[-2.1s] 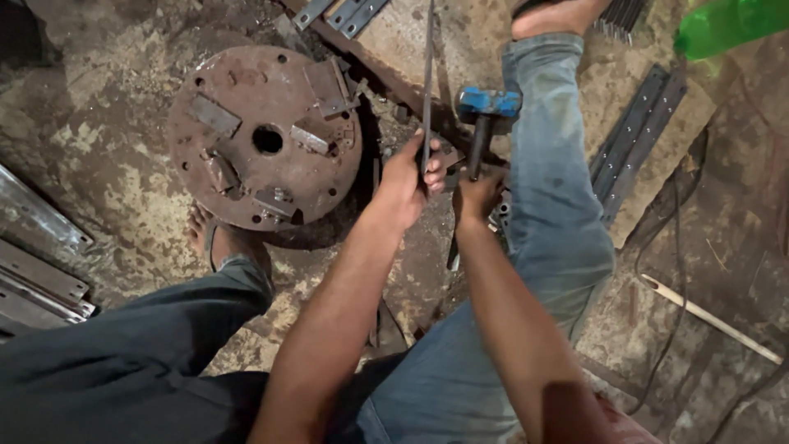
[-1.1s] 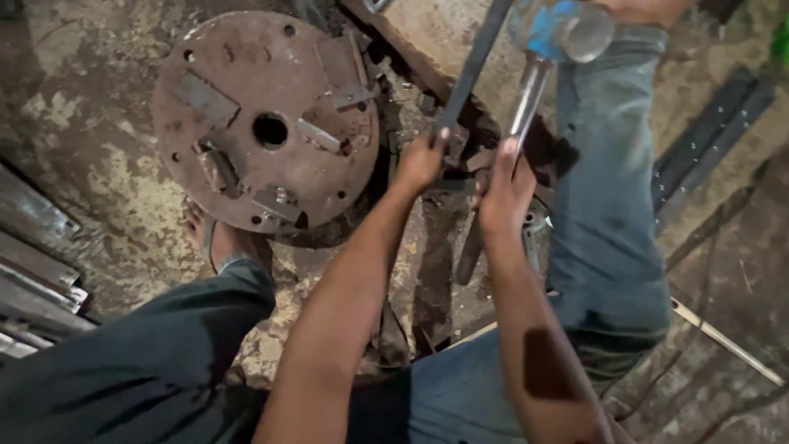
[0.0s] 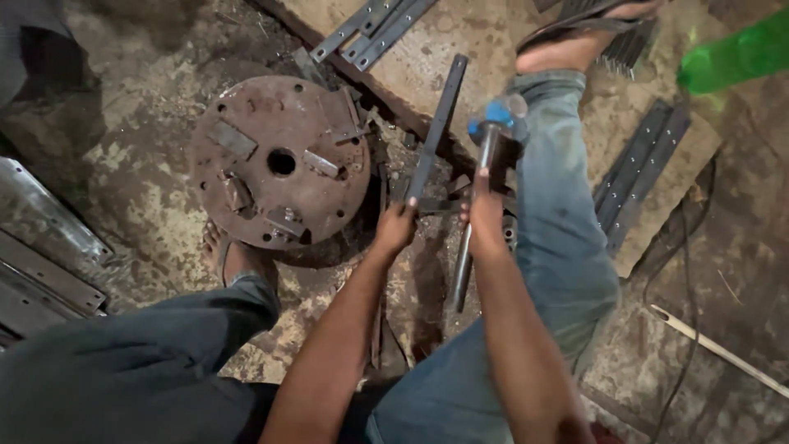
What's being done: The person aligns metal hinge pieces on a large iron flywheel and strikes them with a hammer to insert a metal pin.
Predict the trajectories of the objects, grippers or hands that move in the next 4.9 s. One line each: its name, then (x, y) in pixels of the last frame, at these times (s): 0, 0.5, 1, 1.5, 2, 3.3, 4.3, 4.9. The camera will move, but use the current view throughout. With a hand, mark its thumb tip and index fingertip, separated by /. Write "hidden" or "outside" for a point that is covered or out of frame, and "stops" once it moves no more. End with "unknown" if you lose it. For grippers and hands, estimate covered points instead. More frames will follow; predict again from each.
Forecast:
blue-headed hammer: (485, 166) (479, 182) (476, 179) (475, 185) (476, 95) (493, 165) (486, 166) (477, 148)
gray metal hinge strip with holes: (436, 131) (455, 124) (463, 125) (449, 132) (450, 138) (464, 106) (456, 108) (443, 120)
left hand: (415, 201)/(416, 215) (437, 164)/(464, 166) (458, 167)/(465, 178) (426, 200)/(428, 214) (421, 216)/(422, 232) (446, 154)/(463, 167) (441, 160)/(451, 177) (427, 194)/(432, 200)
right hand: (483, 169)/(467, 195) (471, 181)/(461, 186) (470, 187)/(468, 196) (475, 183)/(461, 207) (481, 117)/(469, 145) (486, 168)/(469, 186) (481, 169)/(462, 182) (473, 168)/(465, 193)

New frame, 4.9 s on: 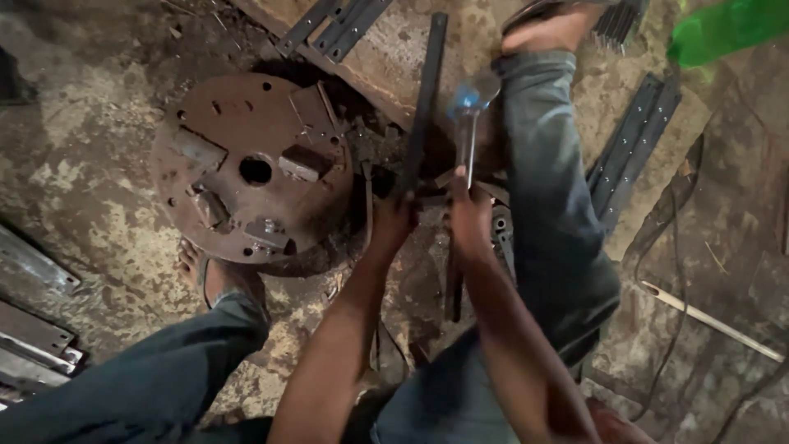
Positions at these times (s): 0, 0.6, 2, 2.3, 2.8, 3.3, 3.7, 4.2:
blue-headed hammer: (465, 160) (461, 67) (482, 132) stops
gray metal hinge strip with holes: (424, 109) (427, 113) (428, 137) (458, 136) (471, 165) (458, 169) (439, 175) (442, 173)
long rusty metal bar: (369, 261) (369, 261) (369, 261) (369, 261) (383, 232) (415, 165) (418, 167) (422, 164)
left hand: (412, 191)/(417, 196) (414, 202)/(415, 216) (430, 223)/(432, 233) (376, 249)/(354, 243) (388, 243)/(371, 217) (412, 151)/(415, 136) stops
right hand: (460, 166)/(452, 191) (460, 76)/(454, 106) (428, 149)/(429, 152) (459, 150)/(458, 147) (473, 177)/(470, 177) (459, 170)/(459, 155) (442, 180)/(439, 161) (442, 179)/(440, 160)

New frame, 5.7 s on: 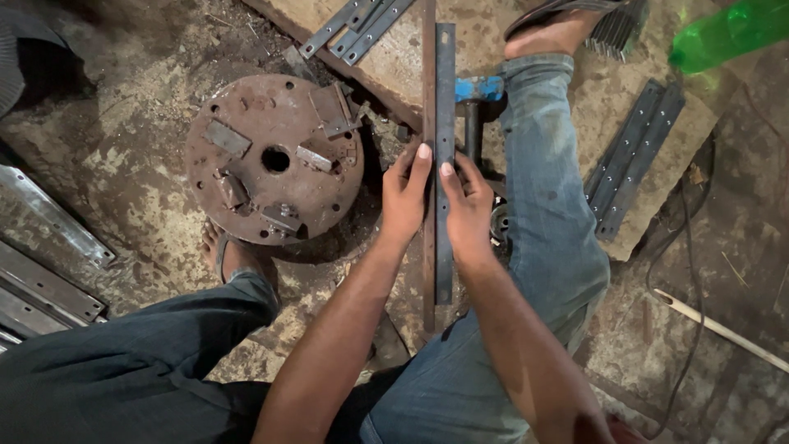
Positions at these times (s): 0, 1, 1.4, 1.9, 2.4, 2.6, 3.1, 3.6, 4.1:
left hand: (424, 151)/(430, 138) (423, 153)/(431, 142) (407, 150)/(418, 147) (408, 147)/(419, 143) (420, 147)/(428, 137) (421, 148)/(429, 136) (425, 150)/(431, 137) (421, 150)/(437, 147) (421, 152)/(438, 158)
right hand: (444, 167)/(442, 155) (443, 167)/(439, 155) (443, 164)/(439, 152) (450, 161)/(459, 137) stops

